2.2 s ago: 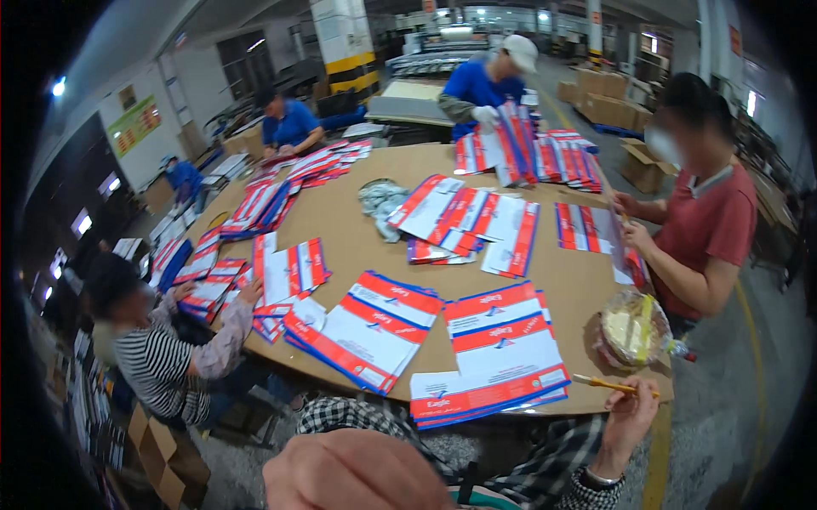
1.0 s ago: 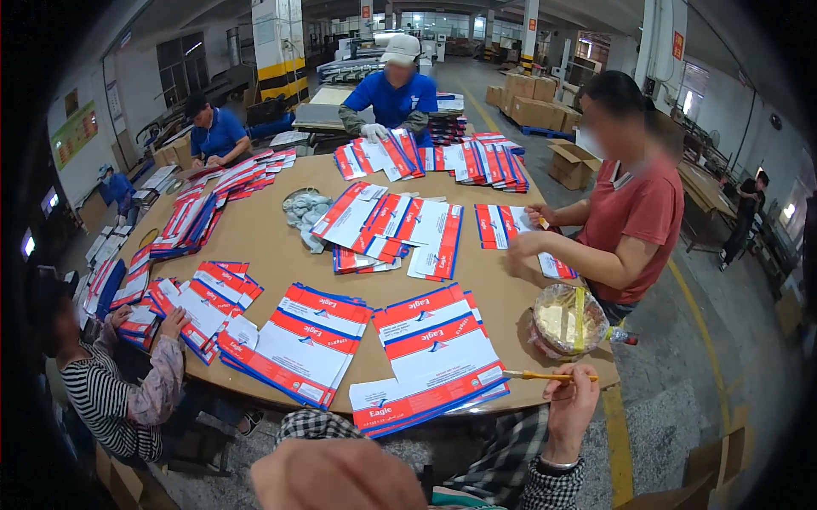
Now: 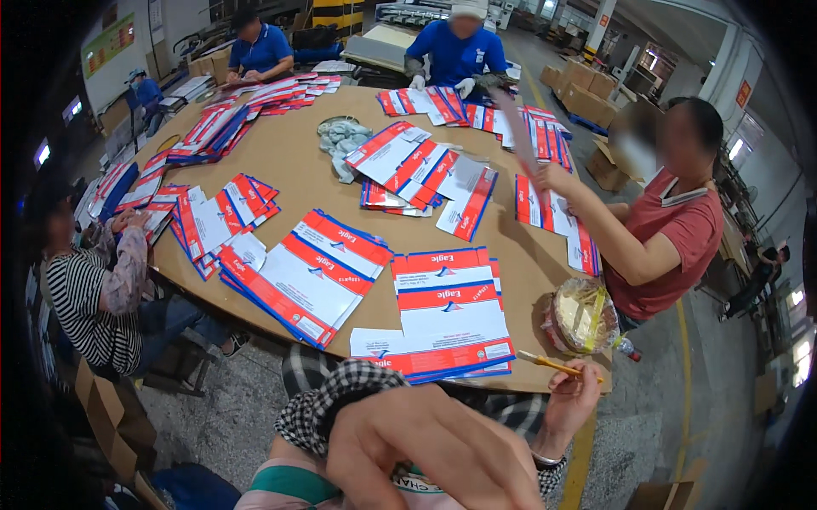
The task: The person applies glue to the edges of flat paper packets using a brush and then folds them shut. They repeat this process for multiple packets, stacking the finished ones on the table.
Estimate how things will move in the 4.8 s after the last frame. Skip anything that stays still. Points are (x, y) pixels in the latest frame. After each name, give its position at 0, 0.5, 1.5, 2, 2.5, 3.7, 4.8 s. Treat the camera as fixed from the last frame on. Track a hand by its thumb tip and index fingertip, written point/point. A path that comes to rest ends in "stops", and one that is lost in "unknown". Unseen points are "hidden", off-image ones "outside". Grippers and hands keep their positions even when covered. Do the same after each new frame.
yellow-handled glue brush: (559, 366) (564, 366) (592, 360) (579, 309) (587, 312) (491, 332) (461, 326)
flat red, white and blue Eagle packet: (447, 319) (447, 321) (452, 318) (461, 317) (458, 316) (460, 312) (469, 299)
left hand: outside (379, 339)/(381, 331) (308, 397)/(275, 381) (358, 358)/(353, 348) (381, 365)/(378, 330) (404, 357)/(393, 332) (391, 330)/(400, 325)
right hand: (593, 367)/(582, 367) (599, 366)/(582, 365) (620, 362)/(608, 360) (584, 295)/(582, 302) (594, 300)/(591, 307) (515, 327)/(491, 321) (490, 313)/(474, 318)

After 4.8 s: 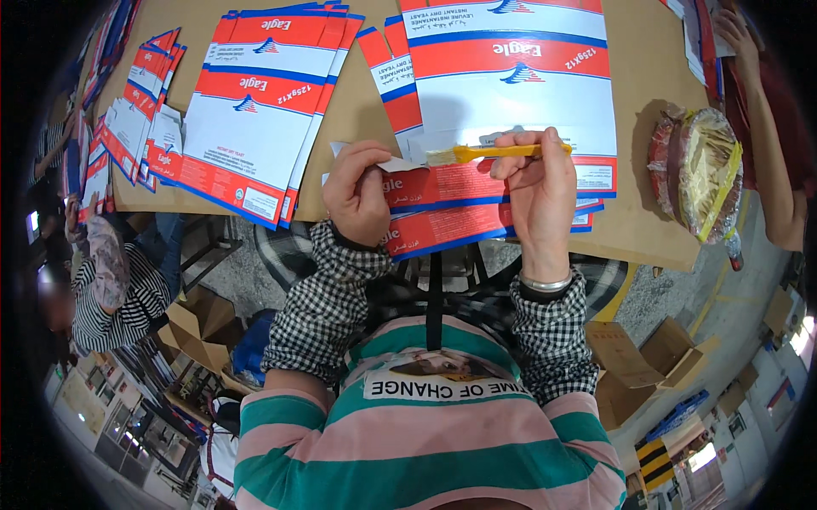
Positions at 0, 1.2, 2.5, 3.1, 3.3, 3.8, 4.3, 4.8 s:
yellow-handled glue brush: (498, 152) (482, 151) (478, 157) (477, 148) (480, 149) (472, 149) (464, 148) (454, 140)
right hand: (556, 131)/(524, 137) (528, 126)/(502, 136) (515, 140)/(490, 145) (514, 123)/(487, 135) (522, 119)/(495, 132) (500, 124)/(479, 137) (483, 125)/(467, 134) (464, 119)/(452, 128)

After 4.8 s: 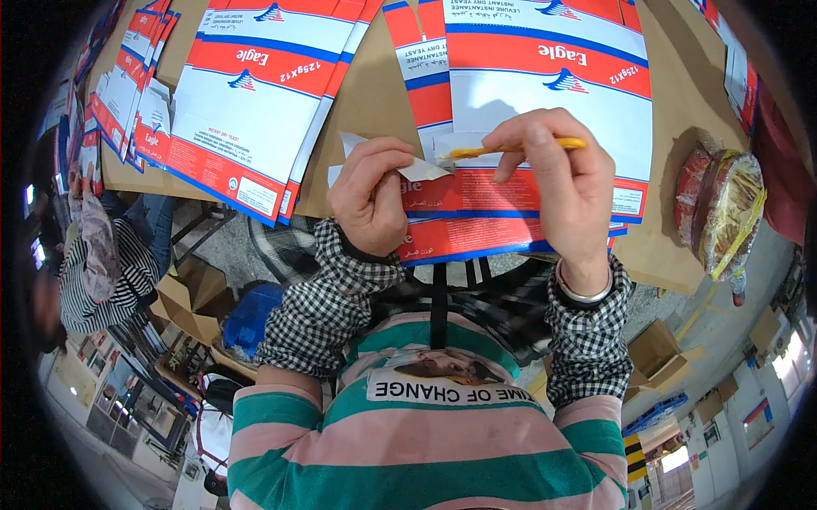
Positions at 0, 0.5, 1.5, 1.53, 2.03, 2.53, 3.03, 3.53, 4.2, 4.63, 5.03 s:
yellow-handled glue brush: (511, 148) (618, 192) (658, 303) (658, 300) (659, 301) (666, 315) (659, 324) (659, 273) (660, 309) (660, 313) (656, 304)
flat red, white and blue Eagle packet: (549, 107) (544, 93) (501, 92) (506, 90) (525, 85) (513, 97) (265, 42) (239, 95) stops
flat red, white and blue Eagle packet: (511, 147) (511, 147) (511, 147) (511, 147) (511, 147) (511, 147) (511, 147) (511, 147) (550, 108) (540, 90) (557, 94)
left hand: (385, 174)/(405, 160) (419, 135)/(417, 113) (356, 219)/(361, 213) (350, 213)/(358, 206) (390, 215)/(369, 199) (331, 175)/(334, 163) (136, 135)/(147, 134) (143, 118)/(128, 136) (418, 178)/(416, 110) (428, 159)/(410, 100) (437, 141)/(423, 85)
right hand: (527, 127)/(508, 133) (687, 211)/(649, 193) (700, 337)/(684, 317) (701, 336)/(685, 317) (707, 343)/(689, 322) (705, 356)/(689, 337) (710, 376)/(693, 342) (717, 317)/(695, 291) (706, 340)/(685, 323) (705, 348)/(684, 328) (702, 338)/(682, 320)

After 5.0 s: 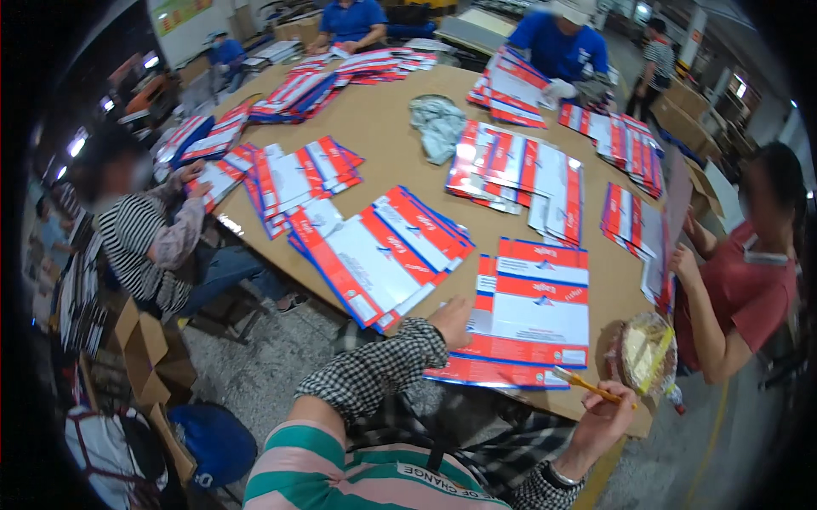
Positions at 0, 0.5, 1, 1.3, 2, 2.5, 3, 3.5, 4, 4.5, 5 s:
yellow-handled glue brush: (594, 388) (591, 382) (621, 383) (673, 368) (654, 346) (667, 357) (580, 363) (556, 357) (552, 361) (529, 375) (515, 382)
left hand: (468, 338)/(470, 305) (466, 337)/(467, 308) (460, 327)/(464, 308) (459, 320)/(463, 305) (453, 321)/(457, 306) (463, 322)/(464, 308) (473, 303)/(464, 312) (468, 306)/(459, 310) (469, 308)/(460, 312) (464, 309)/(456, 313) (457, 303)/(450, 306)
right hand: (633, 395)/(615, 392) (631, 386)/(612, 384) (654, 393)/(637, 387) (697, 371)/(685, 367) (676, 334)/(663, 341) (691, 355)/(680, 355) (616, 359)/(600, 360) (593, 349)/(578, 351) (592, 356)/(574, 356) (568, 362)/(552, 366) (552, 367)/(538, 373)

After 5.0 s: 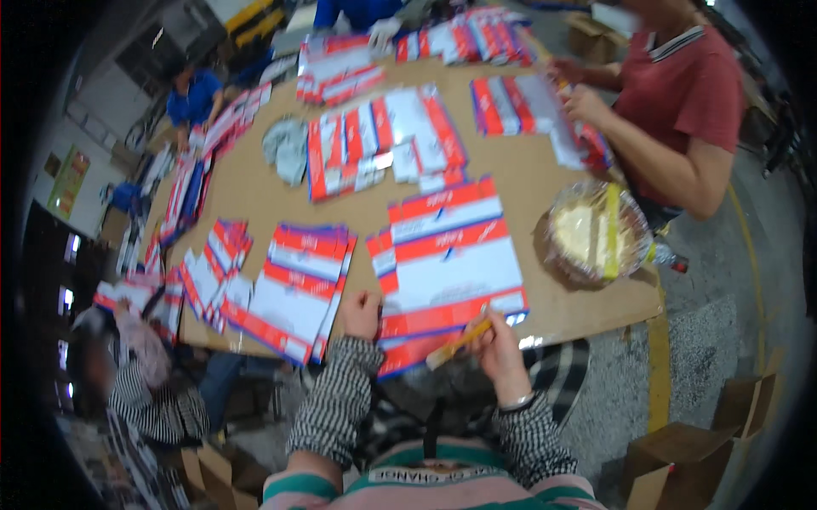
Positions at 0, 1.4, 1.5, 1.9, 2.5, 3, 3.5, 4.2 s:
yellow-handled glue brush: (461, 342) (428, 292) (429, 293) (427, 294) (422, 297) (420, 295) (420, 296) (427, 293)
left hand: (376, 294)/(374, 300) (378, 313)/(376, 308) stops
right hand: (493, 306)/(480, 321) (446, 271)/(437, 277) (447, 270)/(438, 276) (445, 272)/(436, 279) (437, 279)/(430, 287) (435, 281)/(428, 287) (436, 283)/(429, 289) (441, 269)/(432, 281)

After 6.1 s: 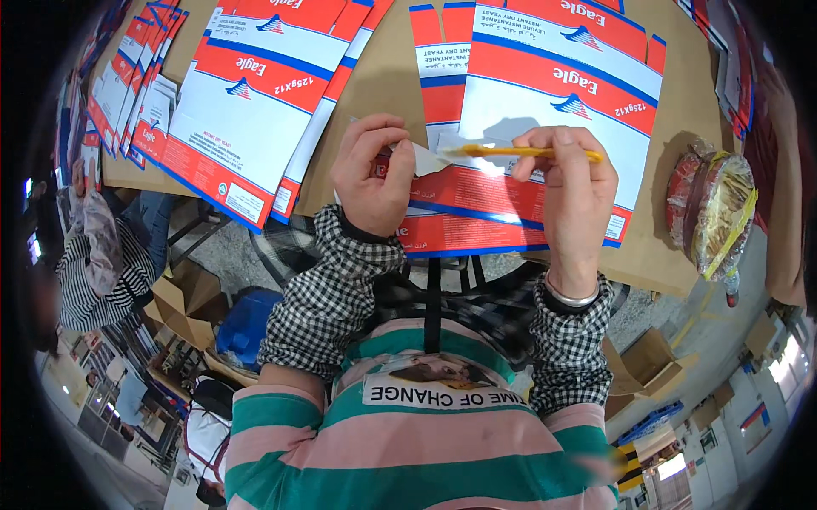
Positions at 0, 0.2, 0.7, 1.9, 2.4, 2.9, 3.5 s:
yellow-handled glue brush: (521, 152) (517, 155) (548, 181) (630, 330) (623, 319) (608, 322) (625, 327)
flat red, white and blue Eagle packet: (553, 129) (554, 128) (552, 125) (531, 90) (285, 46) (237, 71) (237, 71)
flat red, white and blue Eagle packet: (508, 145) (508, 145) (508, 145) (508, 145) (508, 145) (508, 145) (527, 107)
left hand: (404, 145)/(403, 136) (405, 142)/(405, 135) (407, 136)/(406, 129) (319, 124)/(309, 91) (149, 106)/(153, 106) (385, 218)/(363, 149) (407, 186)/(382, 105)
right hand: (560, 134)/(533, 143) (553, 140)/(531, 149) (596, 170)/(571, 174) (674, 349)/(660, 344) (682, 358)/(662, 344) (673, 357)/(649, 347) (660, 329)/(647, 327)

